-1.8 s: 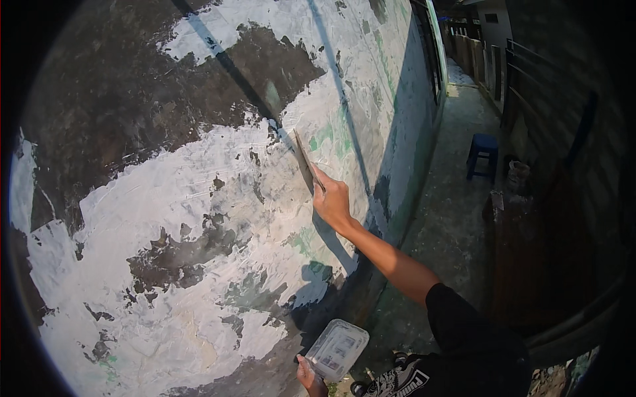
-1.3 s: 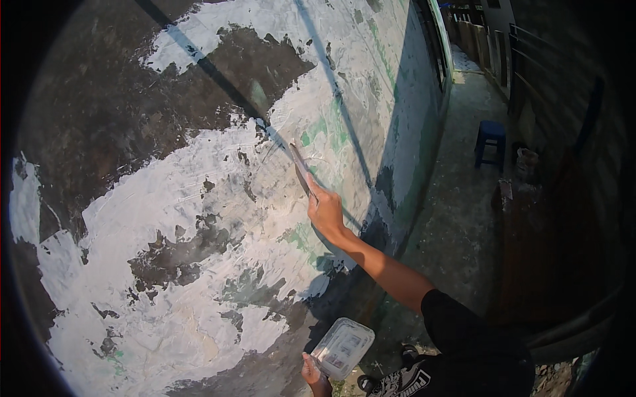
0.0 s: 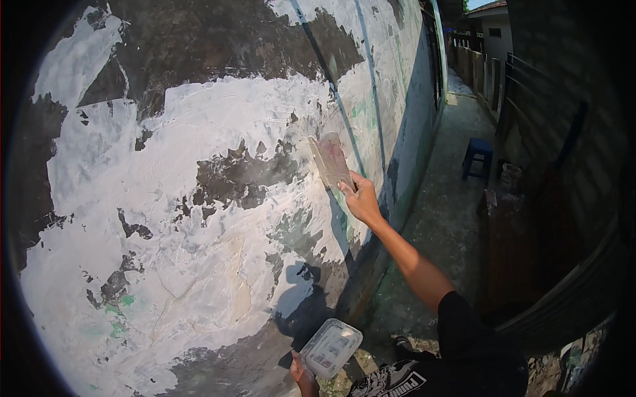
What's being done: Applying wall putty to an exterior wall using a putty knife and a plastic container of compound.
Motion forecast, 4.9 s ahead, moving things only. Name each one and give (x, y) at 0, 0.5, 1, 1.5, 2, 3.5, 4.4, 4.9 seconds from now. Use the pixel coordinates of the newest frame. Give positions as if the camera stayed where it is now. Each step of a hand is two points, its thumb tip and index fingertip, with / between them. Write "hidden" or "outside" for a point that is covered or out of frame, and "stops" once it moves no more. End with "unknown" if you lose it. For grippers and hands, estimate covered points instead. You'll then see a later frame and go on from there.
pink-stained flat putty scraper: (332, 163) (303, 323) (293, 369) (304, 396) (304, 396) (317, 376) (316, 364) (319, 370)
clear plastic putty container: (331, 348) (318, 358) (312, 380) (299, 383) (300, 385) (282, 376) stops
left hand: (291, 355)/(306, 351) (273, 349)/(291, 349) (266, 365)/(285, 365) (256, 375)/(276, 375) (258, 376)/(276, 377) (258, 385)/(263, 377) (268, 388)/(268, 377) (266, 386)/(268, 376)
right hand: (343, 185)/(341, 174) (330, 324)/(312, 310) (321, 361)/(302, 357) (327, 378)/(306, 381) (330, 381)/(305, 384) (335, 376)/(320, 362) (334, 366)/(326, 347) (337, 371)/(328, 354)

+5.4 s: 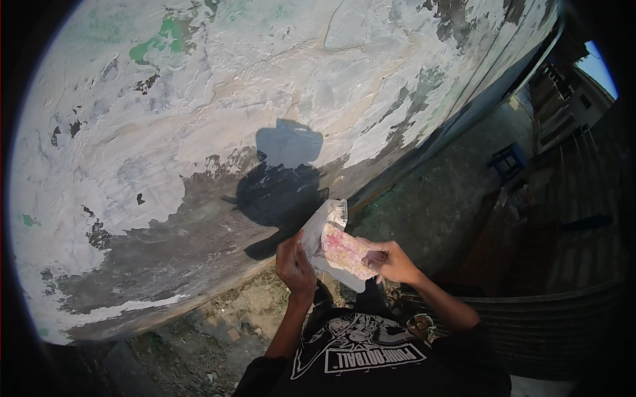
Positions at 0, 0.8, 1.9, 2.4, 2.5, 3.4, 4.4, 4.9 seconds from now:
pink-stained flat putty scraper: (348, 251) (400, 201) (435, 39) (449, 40) (430, 34) (465, 61) (468, 70) (474, 73)
clear plastic putty container: (326, 241) (326, 235) (340, 244) (350, 249) (344, 249) (327, 238) (348, 235) (336, 230)
left hand: (296, 243)/(298, 233) (277, 227)/(295, 228) (297, 240)/(311, 237) (309, 243)/(322, 240) (303, 245)/(316, 242) (280, 229)/(294, 230) (304, 214)/(320, 221) (293, 212)/(307, 219)
right hand: (367, 262)/(358, 240) (411, 229)/(407, 203) (418, 80)/(436, 48) (436, 74)/(450, 50) (419, 76)/(432, 46) (459, 81)/(462, 71) (460, 91)/(465, 77) (470, 88)/(476, 77)

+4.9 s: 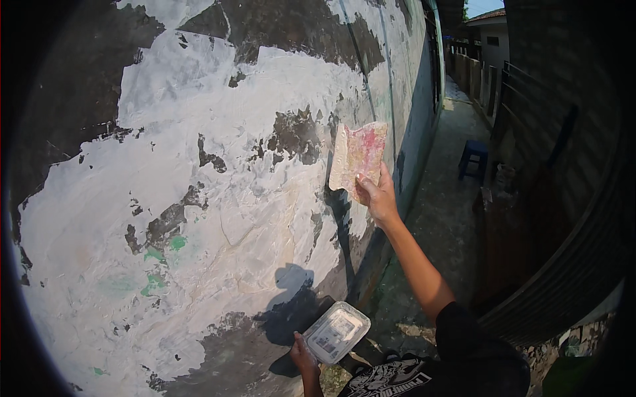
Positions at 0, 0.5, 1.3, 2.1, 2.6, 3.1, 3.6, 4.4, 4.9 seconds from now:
pink-stained flat putty scraper: (358, 159) (297, 158) (342, 148) (311, 137) (299, 134) (292, 139) (298, 138) (361, 281) (386, 287)
clear plastic putty container: (336, 332) (332, 329) (339, 325) (346, 328) (358, 324) (354, 329) (349, 335) (341, 334) (355, 320)
left hand: (294, 335)/(310, 334) (290, 333)/(307, 333) (298, 327)/(314, 326) (304, 327)/(320, 327) (315, 322)/(331, 324) (313, 328)/(326, 329) (307, 334)/(323, 334) (297, 332)/(313, 331) (322, 311)/(334, 314)
right hand: (360, 175)/(363, 160) (306, 192)/(315, 157) (336, 174)/(335, 161) (315, 174)/(320, 147) (310, 174)/(315, 139) (313, 177)/(307, 141) (319, 181)/(307, 142) (369, 299)/(364, 279) (391, 301)/(389, 287)

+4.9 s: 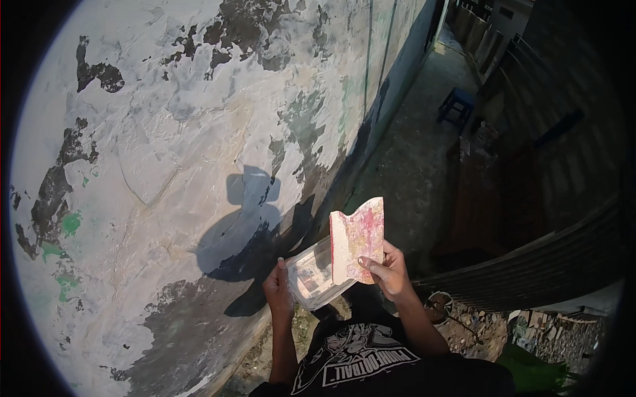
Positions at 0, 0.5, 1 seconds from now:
pink-stained flat putty scraper: (358, 242) (409, 190) (448, 162)
clear plastic putty container: (318, 275) (374, 216) (422, 173)
left hand: (280, 264)/(293, 265) (343, 194)/(351, 200) (401, 145)/(406, 157)
right hand: (363, 261)/(361, 242) (413, 206)/(413, 198) (450, 174)/(453, 170)

